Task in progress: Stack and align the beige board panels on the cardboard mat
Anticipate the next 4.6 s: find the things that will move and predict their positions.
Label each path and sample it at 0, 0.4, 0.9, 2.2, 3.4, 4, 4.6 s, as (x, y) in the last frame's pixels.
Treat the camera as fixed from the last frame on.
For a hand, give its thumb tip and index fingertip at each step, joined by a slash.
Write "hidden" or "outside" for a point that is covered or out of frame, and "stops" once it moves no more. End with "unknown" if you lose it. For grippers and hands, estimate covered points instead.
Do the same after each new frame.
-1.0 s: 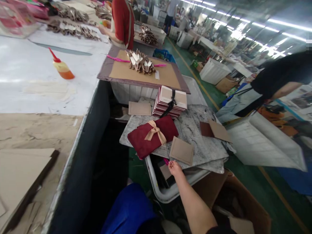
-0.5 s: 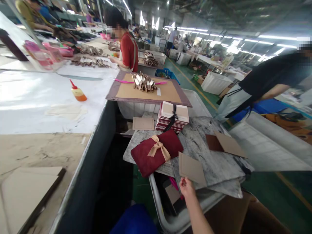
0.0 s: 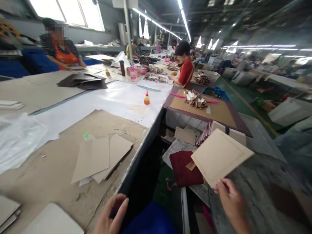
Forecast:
beige board panel: (220, 158) (118, 164) outside outside outside outside outside
right hand: (219, 182)/(219, 184) (138, 171)/(141, 175) (75, 208)/(77, 213) outside/(63, 225) (73, 221)/(75, 221) stops

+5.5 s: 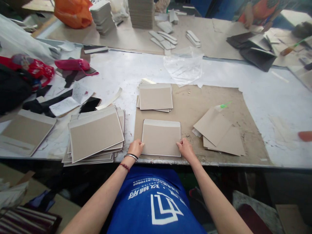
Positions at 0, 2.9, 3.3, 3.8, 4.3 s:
off-white backing board: (161, 138) (161, 138) (161, 138) (167, 141) (164, 139)
right hand: (178, 143)/(180, 145) (163, 138)/(166, 130) (176, 143)/(178, 136) (184, 140)/(181, 141) (185, 136)/(181, 137)

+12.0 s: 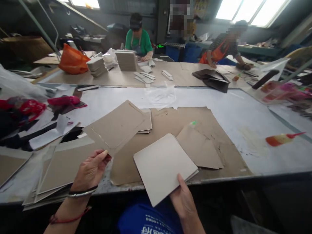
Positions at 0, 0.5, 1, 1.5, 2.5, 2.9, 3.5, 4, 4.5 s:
beige board panel: (116, 127) (119, 149) (123, 156) (118, 133) (140, 153) (141, 157) stops
bunch of off-white backing boards: (164, 167) (153, 153) (144, 156) stops
left hand: (109, 152)/(106, 151) (108, 177)/(107, 176) (111, 180)/(111, 181) (105, 150)/(107, 154) (123, 164)/(122, 168) (123, 165)/(123, 169) stops
right hand: (179, 173)/(175, 167) (156, 157)/(152, 153) (137, 178)/(135, 173) (121, 152)/(121, 154) (158, 158)/(163, 165) (161, 165)/(164, 172) stops

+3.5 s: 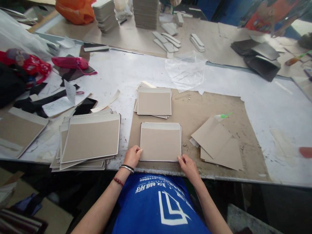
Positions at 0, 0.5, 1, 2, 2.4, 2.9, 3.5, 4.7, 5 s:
left hand: (142, 150)/(141, 154) (141, 150)/(140, 154) (141, 150)/(140, 154) (141, 150)/(141, 149) (141, 150)/(146, 145) (141, 150)/(146, 144) (146, 155)/(147, 143) (153, 155)/(155, 144) (154, 155)/(156, 144)

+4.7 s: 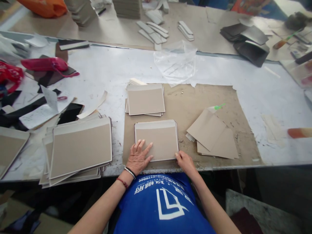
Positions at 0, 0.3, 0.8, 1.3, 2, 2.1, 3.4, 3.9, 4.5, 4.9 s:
beige board panel: (156, 144) (156, 144) (156, 144) (156, 143) (155, 143) (155, 143) (153, 141) (159, 144) (166, 153) (174, 162)
off-white backing board: (156, 141) (156, 141) (156, 141) (156, 141) (156, 141) (156, 141) (152, 139) (156, 141) (161, 150) (166, 158)
left hand: (150, 156)/(151, 144) (151, 156)/(152, 145) (150, 155)/(152, 145) (150, 155)/(152, 144) (151, 155)/(152, 145) (150, 154)/(152, 145) (139, 148)/(138, 147) (149, 158)/(145, 163) (145, 138)/(145, 134) (154, 156)/(159, 149)
right hand: (177, 154)/(177, 160) (177, 150)/(179, 154) (177, 137)/(176, 133) (173, 138)/(176, 133) (157, 144)/(160, 132) (157, 144)/(160, 132) (184, 148)/(179, 148) (175, 148)/(175, 153) unknown

